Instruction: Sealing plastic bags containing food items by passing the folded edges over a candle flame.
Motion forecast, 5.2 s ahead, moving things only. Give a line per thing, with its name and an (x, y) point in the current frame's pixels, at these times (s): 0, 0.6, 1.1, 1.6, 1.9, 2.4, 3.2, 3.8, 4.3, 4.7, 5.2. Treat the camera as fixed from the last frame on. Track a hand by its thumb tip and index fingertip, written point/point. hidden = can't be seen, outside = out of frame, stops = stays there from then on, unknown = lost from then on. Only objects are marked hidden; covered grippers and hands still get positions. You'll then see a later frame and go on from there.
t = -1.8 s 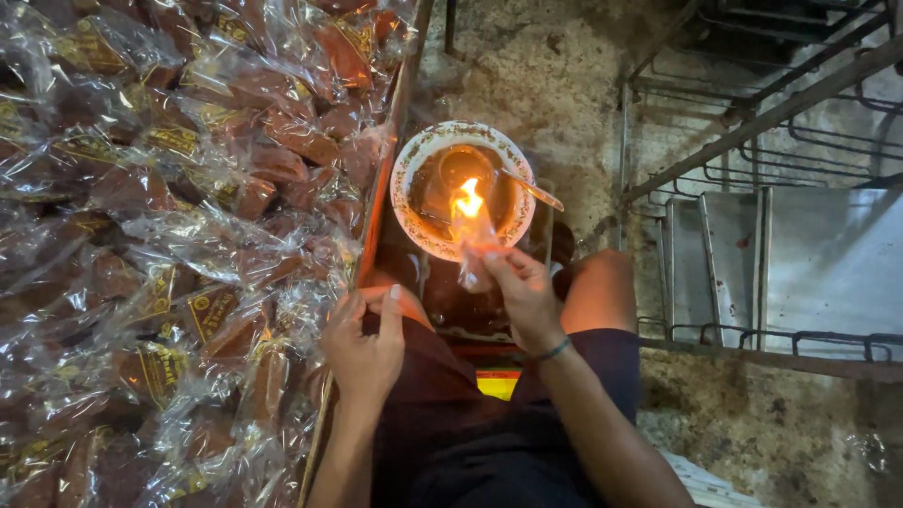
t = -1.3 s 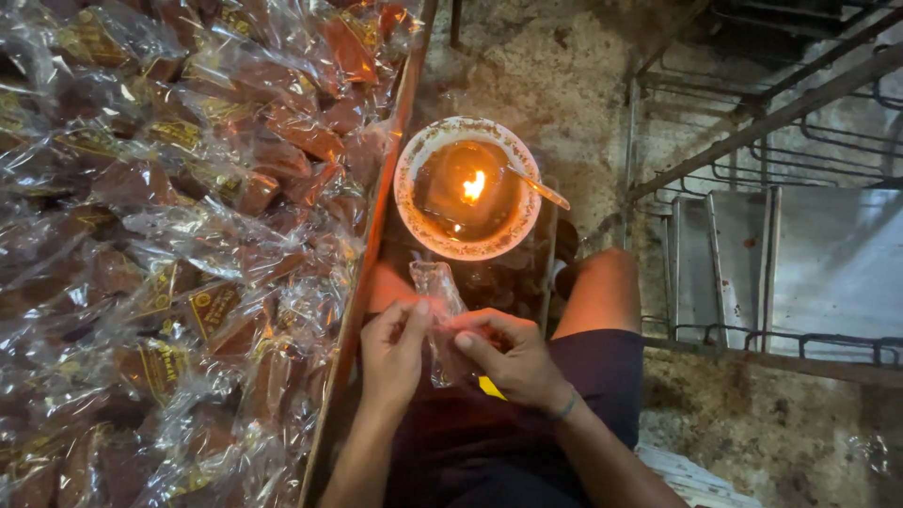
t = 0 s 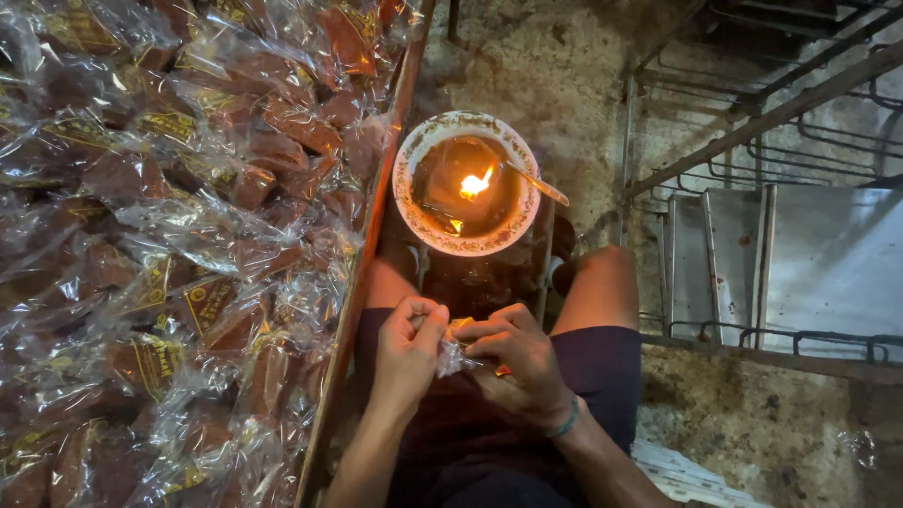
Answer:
clear plastic bag with brown cake wedge: (454, 353) (466, 342) (467, 324) (473, 335) (477, 334) (477, 332) (467, 336) (477, 341) (478, 328) (500, 311) hidden
clear plastic bag with brown cake wedge: hidden hidden hidden hidden hidden hidden hidden hidden (295, 382) (290, 362) (497, 365)
left hand: (442, 310)/(441, 321) (433, 314)/(472, 315) (453, 335)/(468, 320) (452, 328)/(447, 304) (460, 328)/(464, 321) (461, 326)/(460, 319) (430, 323)/(434, 319) (259, 326)/(197, 329) (321, 372)/(284, 355) (280, 349)/(266, 335) (482, 320)/(488, 321)
right hand: (460, 352)/(475, 353) (471, 352)/(491, 339) (484, 338)/(492, 325) (468, 355)/(492, 366) (466, 356)/(469, 340) (467, 349)/(478, 348) (463, 363)/(472, 357) (478, 357)/(511, 364) (482, 338)/(500, 346) (498, 322)/(521, 311) (506, 369)/(498, 356)

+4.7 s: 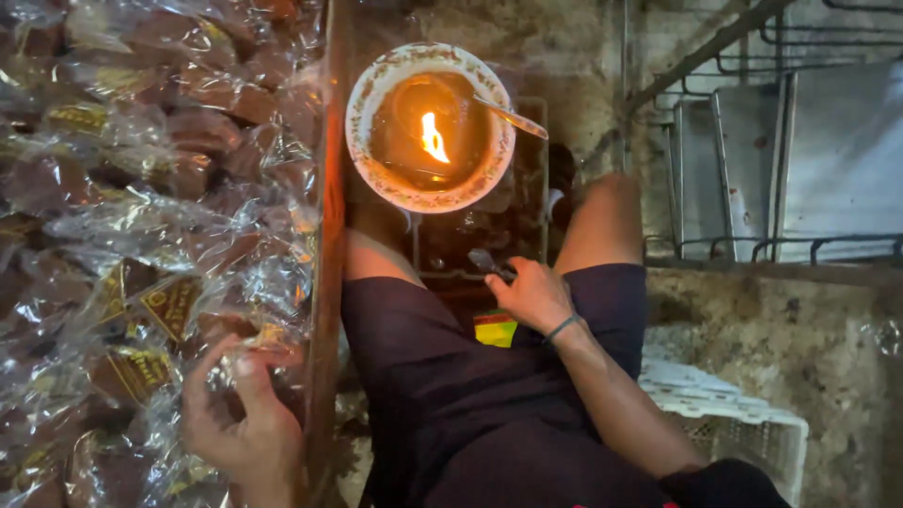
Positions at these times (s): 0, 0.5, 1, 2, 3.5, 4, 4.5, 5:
clear plastic bag with brown cake wedge: (257, 364) (478, 334) (517, 347) (512, 332) (583, 346) (494, 296) (495, 311) (481, 301)
left hand: (242, 354)/(227, 341) (454, 290)/(465, 287) (522, 350)/(513, 301) (510, 343)/(511, 323) (502, 314)/(499, 301) (452, 296)/(479, 294) (482, 299)/(489, 295) (456, 286)/(471, 288)
right hand: (487, 278)/(513, 261) (488, 335)/(481, 321) (513, 311)/(484, 346) (532, 313)/(527, 312) (590, 288)/(556, 318) (554, 284)/(516, 293) (517, 323)/(504, 304) (513, 352)/(510, 326)

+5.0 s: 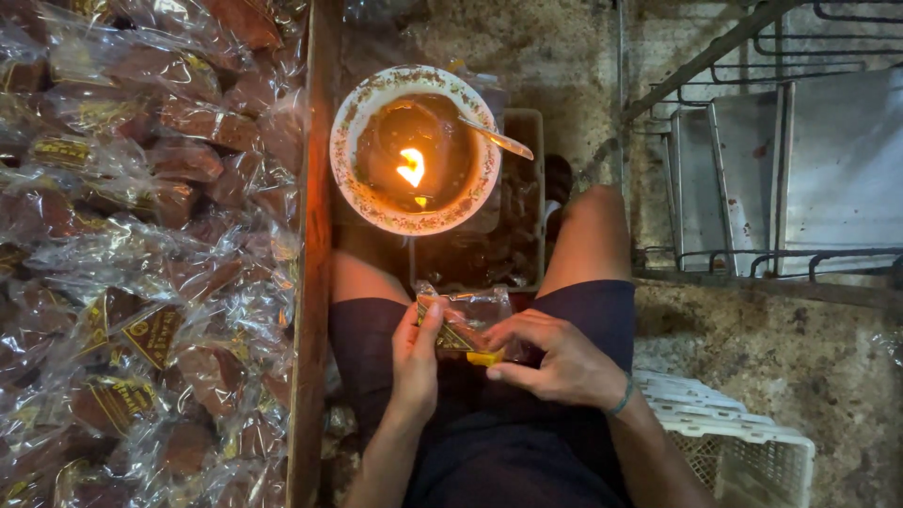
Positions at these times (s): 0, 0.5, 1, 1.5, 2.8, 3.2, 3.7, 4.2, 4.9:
clear plastic bag with brown cake wedge: (460, 322) (460, 322) (467, 320) (468, 323) (469, 327) (469, 328) (461, 338) (452, 349) (463, 345)
left hand: (435, 306)/(451, 307) (434, 305)/(451, 309) (443, 308)/(454, 306) (443, 310)/(455, 310) (446, 309)/(454, 324) (447, 308)/(457, 323) (435, 320)/(394, 287) (380, 298)/(389, 299) (449, 291)/(457, 305)
right hand: (490, 375)/(487, 348) (504, 339)/(498, 328) (507, 324)/(503, 323) (509, 315)/(507, 313) (510, 312)/(515, 302) (511, 308)/(509, 301) (492, 330)/(477, 310) (474, 341)/(470, 341) (455, 321)/(468, 347)

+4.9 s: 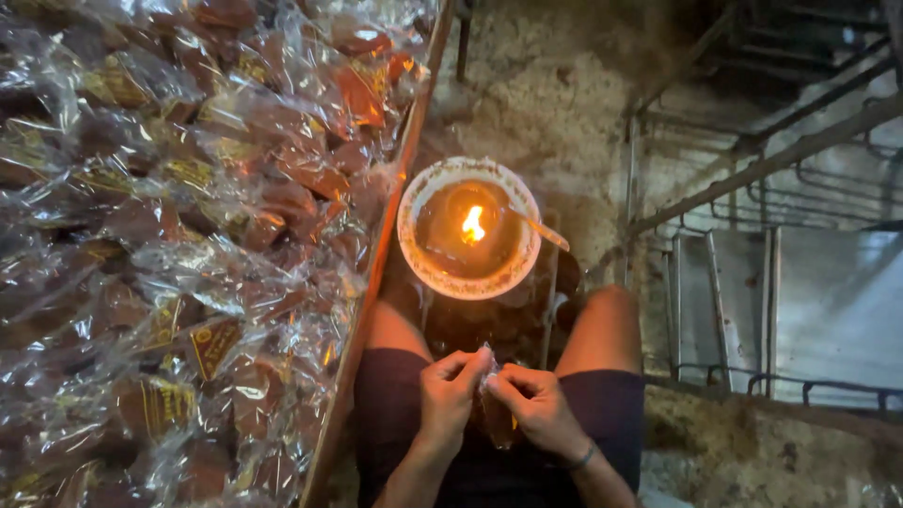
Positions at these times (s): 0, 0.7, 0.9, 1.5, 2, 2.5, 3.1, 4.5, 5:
clear plastic bag with brown cake wedge: (492, 405) (467, 311) (468, 341) hidden hidden hidden hidden hidden hidden
clear plastic bag with brown cake wedge: hidden hidden hidden hidden (256, 319) (386, 363) (461, 393) (470, 371) (453, 371)
left hand: (486, 352)/(491, 366) (465, 340)/(483, 337) (448, 337)/(457, 328) (327, 294)/(296, 268) (278, 313)/(243, 297) (344, 350)/(359, 325) (419, 354)/(438, 379) (432, 340)/(448, 354) (433, 346)/(431, 327)
right hand: (490, 380)/(498, 408) (473, 270)/(459, 263) (477, 342)/(477, 355) (520, 349)/(523, 340) (510, 364)/(510, 363) (506, 388)/(488, 352) (486, 362)/(495, 360) (493, 364)/(516, 318) (480, 374)/(471, 354)

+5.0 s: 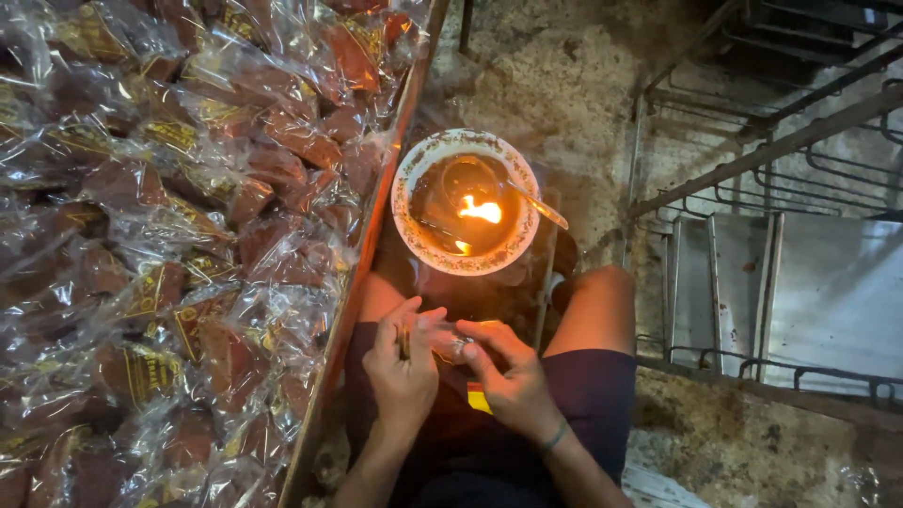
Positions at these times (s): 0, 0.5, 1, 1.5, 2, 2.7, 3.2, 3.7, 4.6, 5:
clear plastic bag with brown cake wedge: (440, 346) (436, 350) (477, 370) (466, 383) (465, 380) (470, 380) (480, 375) (473, 381) (474, 275) (465, 342)
left hand: (421, 320)/(419, 301) (382, 303)/(396, 303) (477, 343)/(485, 334) (462, 338)/(467, 335) (436, 323)/(444, 335) (454, 337)/(464, 349) (442, 321)/(453, 332) (435, 330)/(454, 322) (448, 318)/(456, 322) (448, 326)/(459, 316)
right hand: (468, 349)/(460, 329) (462, 364)/(460, 353) (478, 344)/(479, 360) (461, 358)/(466, 378) (459, 362)/(465, 383) (468, 357)/(473, 381) (485, 346)/(483, 370) (469, 356)/(476, 384) (489, 249)/(489, 271) (473, 319)/(471, 333)

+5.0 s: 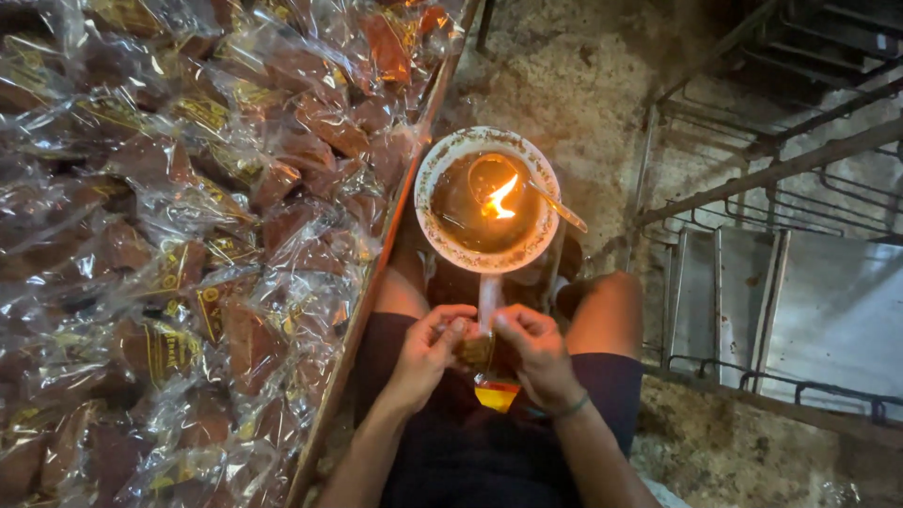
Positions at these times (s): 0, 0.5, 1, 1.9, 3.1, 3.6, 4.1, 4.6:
clear plastic bag with brown cake wedge: (480, 339) (476, 378) hidden hidden hidden hidden hidden hidden
clear plastic bag with brown cake wedge: (176, 268) (176, 268) (176, 268) (191, 258) (414, 330) (474, 392) (475, 351) (473, 351)
left hand: (463, 322)/(474, 313) (472, 310)/(470, 317) (402, 333)/(409, 328) (220, 249)/(161, 242) (405, 347)/(392, 322) (423, 338)/(436, 332) (467, 342)/(468, 336) (456, 326)/(467, 346)
right hand: (490, 316)/(488, 330) (476, 378)/(496, 404) (510, 332)/(513, 328) (510, 329)/(507, 330) (483, 390)/(462, 340) (488, 387)/(476, 395) (562, 351)/(549, 316) (527, 349)/(531, 330)

